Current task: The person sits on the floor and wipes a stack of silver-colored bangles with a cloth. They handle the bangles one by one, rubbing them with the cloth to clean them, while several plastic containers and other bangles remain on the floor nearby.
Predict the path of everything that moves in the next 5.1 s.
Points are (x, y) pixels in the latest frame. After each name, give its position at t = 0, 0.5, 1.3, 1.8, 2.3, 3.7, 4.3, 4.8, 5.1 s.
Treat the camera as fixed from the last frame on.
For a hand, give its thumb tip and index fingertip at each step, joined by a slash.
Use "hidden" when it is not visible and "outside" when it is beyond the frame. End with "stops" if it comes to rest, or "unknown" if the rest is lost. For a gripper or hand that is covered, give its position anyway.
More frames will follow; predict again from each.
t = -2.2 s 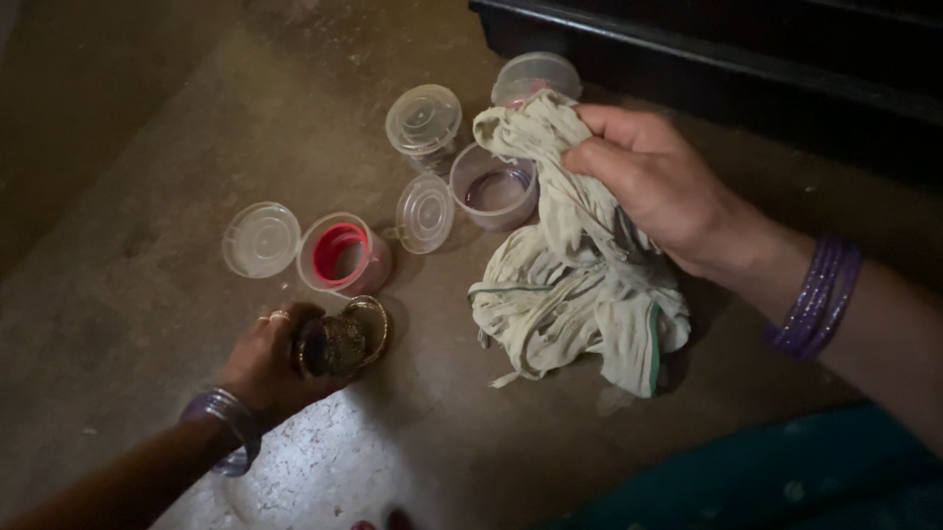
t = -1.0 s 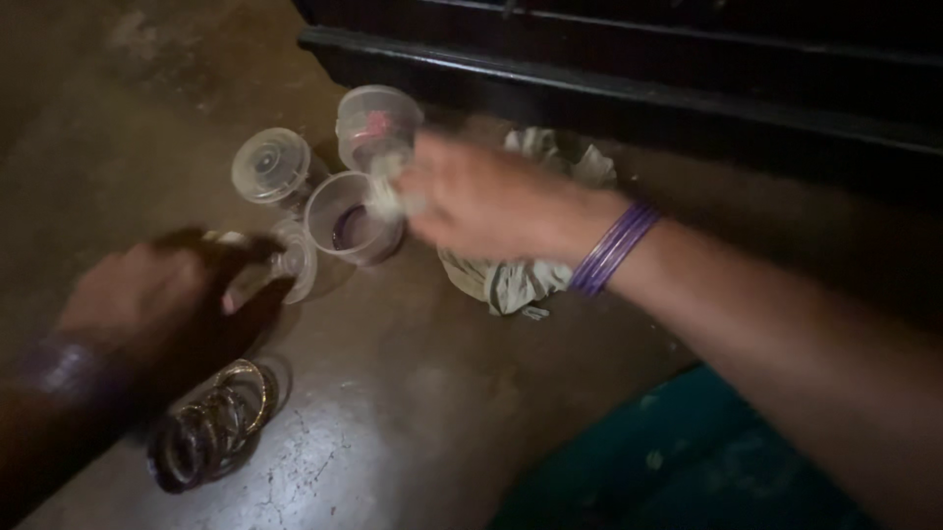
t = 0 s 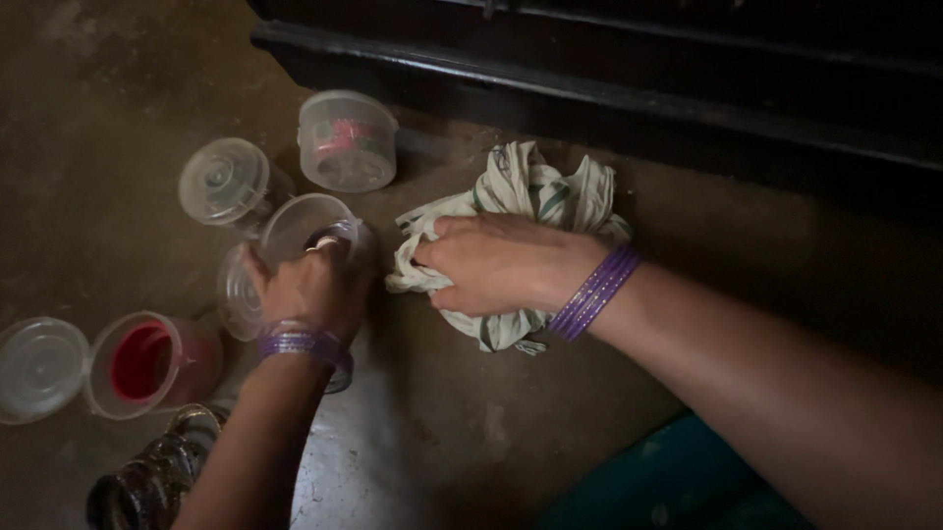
off-white cloth with green stripe: (516, 221) (515, 218) (522, 218) (504, 209) (489, 243) (435, 275) (437, 258) (452, 241) (462, 249)
stack of silver beaded bangles: (332, 240) (334, 239) (263, 181) (328, 319) (342, 316) hidden hidden (348, 314) (346, 312)
clear plastic tub with open hinged lid: (317, 238) (320, 244) (317, 214) (311, 210) stops
left hand: (368, 256)/(348, 255) (375, 253)/(350, 262) (235, 132)/(264, 144) (305, 323)/(337, 335) (348, 342)/(363, 340) (313, 321)/(353, 339) (310, 319)/(345, 328) (301, 314)/(350, 333) (295, 317)/(340, 327)
right hand: (439, 301)/(428, 264) (441, 300)/(433, 268) (446, 312)/(435, 267) (440, 313)/(419, 263) (408, 292)/(371, 266) (354, 338)/(311, 319) (356, 321)/(319, 300) (364, 292)/(335, 274) (355, 287)/(334, 264)

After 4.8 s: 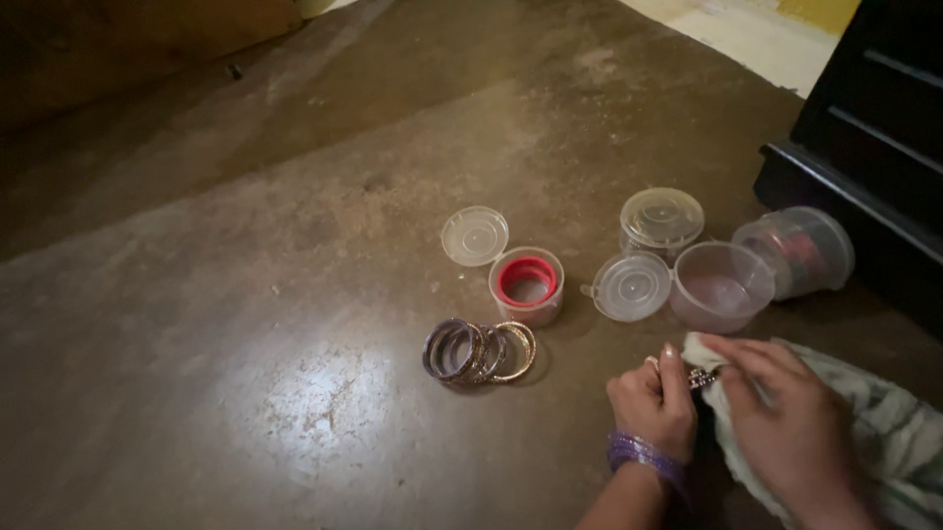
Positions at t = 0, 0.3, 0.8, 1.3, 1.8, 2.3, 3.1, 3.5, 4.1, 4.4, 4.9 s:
off-white cloth with green stripe: (862, 420) (878, 437) (927, 471) (846, 459) (818, 414) (820, 394) (799, 436) (773, 430) (765, 354) (773, 432) (788, 375)
stack of silver beaded bangles: (698, 378) (705, 377) (673, 392) (662, 386) (662, 388) (659, 380) (695, 369) stops
left hand: (671, 346)/(680, 390) (675, 345)/(682, 380) (693, 360)/(686, 390) (683, 354)/(684, 377) (679, 356)/(672, 385) (674, 342)/(677, 380) (654, 331)/(663, 383) stops
right hand: (721, 375)/(708, 343) (730, 369)/(720, 337) (705, 431)/(750, 377) outside (708, 405)/(674, 347) (714, 386)/(695, 340) (764, 371)/(760, 339) (724, 356)/(707, 334) (709, 361)/(692, 333) (744, 363)/(731, 343) (710, 380)/(675, 345)

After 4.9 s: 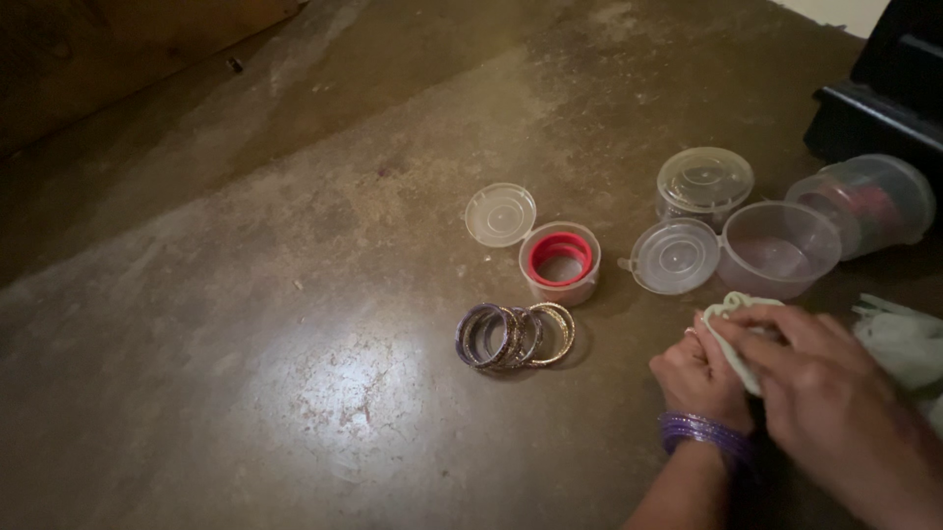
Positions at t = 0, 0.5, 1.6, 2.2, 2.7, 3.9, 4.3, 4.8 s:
off-white cloth with green stripe: (877, 353) (853, 395) (897, 366) outside outside outside outside outside
stack of silver beaded bangles: (749, 347) (745, 350) hidden hidden (754, 347) (713, 372) (735, 358) (737, 354)
left hand: (703, 311)/(738, 357) (702, 313)/(721, 362) (697, 309)/(730, 343) (698, 318)/(725, 360) (709, 314)/(720, 374) (736, 365)/(719, 325) (751, 374)/(719, 335) (744, 367)/(720, 343)
right hand: (773, 359)/(730, 322) (785, 339)/(772, 310) (755, 356)/(747, 320) (759, 374)/(723, 320) (784, 359)/(795, 326) (750, 364)/(718, 322) (783, 365)/(772, 325) (844, 339)/(817, 299)

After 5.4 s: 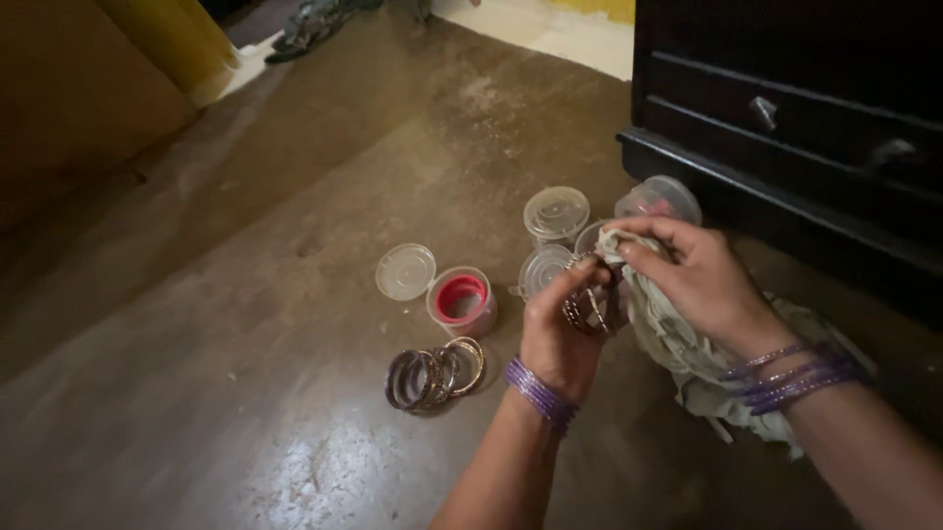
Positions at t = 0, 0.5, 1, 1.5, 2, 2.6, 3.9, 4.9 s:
off-white cloth with green stripe: (715, 361) (732, 344) (749, 363) (730, 353) (724, 347) (691, 334) (710, 363) (764, 357)
stack of silver beaded bangles: (586, 305) (581, 258) (548, 198) (505, 269) (500, 255) (443, 241) (542, 245) (536, 281)
left hand: (575, 271)/(592, 270) (631, 243)/(629, 251) (608, 144)/(608, 195) (574, 252)/(530, 290) (545, 251)/(540, 208) (467, 231)/(455, 182) (554, 283)/(559, 210) (558, 283)/(560, 251)
right hand: (627, 252)/(611, 234) (678, 225)/(670, 197) (652, 223)/(636, 213) (618, 271)/(594, 270) (626, 281)/(615, 258) (583, 250)/(588, 250) (573, 325)/(534, 292) (573, 306)/(556, 260)

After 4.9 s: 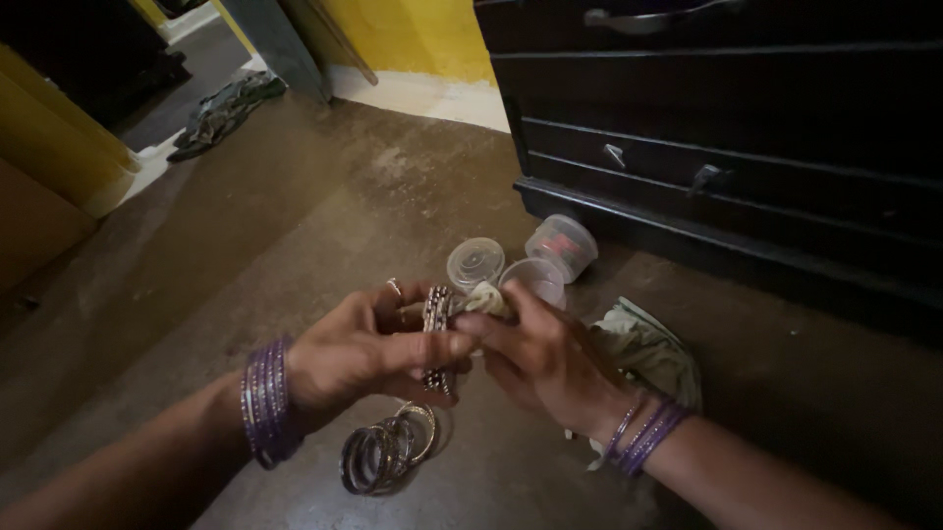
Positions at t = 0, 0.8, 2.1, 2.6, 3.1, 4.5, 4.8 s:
off-white cloth with green stripe: (634, 361) (605, 378) (615, 378) (617, 377) (614, 379) (595, 396) (597, 390)
stack of silver beaded bangles: (438, 339) (419, 310) (446, 310) (452, 309) (445, 316) (429, 326) (416, 371)
left hand: (448, 340)/(459, 305) (426, 355)/(434, 265) (466, 341)/(463, 266) (463, 342)/(463, 264) (445, 319)/(461, 267) (426, 329)/(446, 295) (417, 332)/(465, 353)
right hand: (481, 351)/(455, 315) (481, 404)/(424, 352) (453, 370)/(440, 359) (465, 366)/(441, 349) (459, 384)/(448, 371) (492, 382)/(439, 353) (502, 333)/(431, 348)

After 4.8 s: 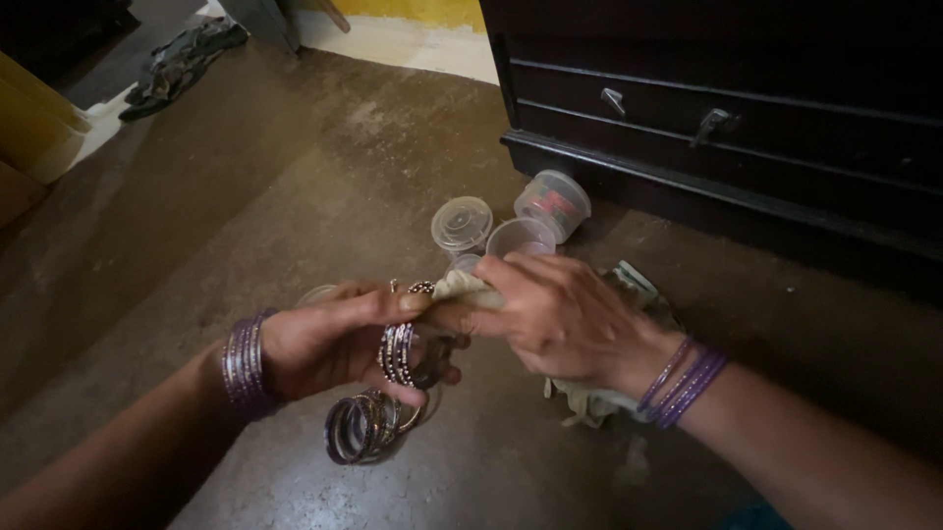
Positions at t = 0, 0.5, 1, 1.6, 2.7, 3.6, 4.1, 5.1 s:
off-white cloth with green stripe: (597, 353) (615, 337) (610, 336) (610, 338) (542, 355) (583, 387) (583, 389) (570, 380)
stack of silver beaded bangles: (405, 339) (423, 294) (428, 272) (443, 273) (431, 250) (413, 302) (413, 302) (397, 343)
left hand: (404, 297)/(457, 319) (405, 318)/(446, 250) (420, 295)/(451, 226) (440, 295)/(465, 225) (423, 296)/(447, 207) (408, 312)/(436, 257) (407, 272)/(440, 277) (393, 283)/(451, 310)
right hand: (496, 296)/(420, 313) (484, 333)/(433, 321) (480, 343)/(431, 305) (482, 325)/(440, 298) (513, 297)/(461, 289) (491, 359)/(419, 336) (501, 306)/(431, 278) (506, 289)/(422, 307)

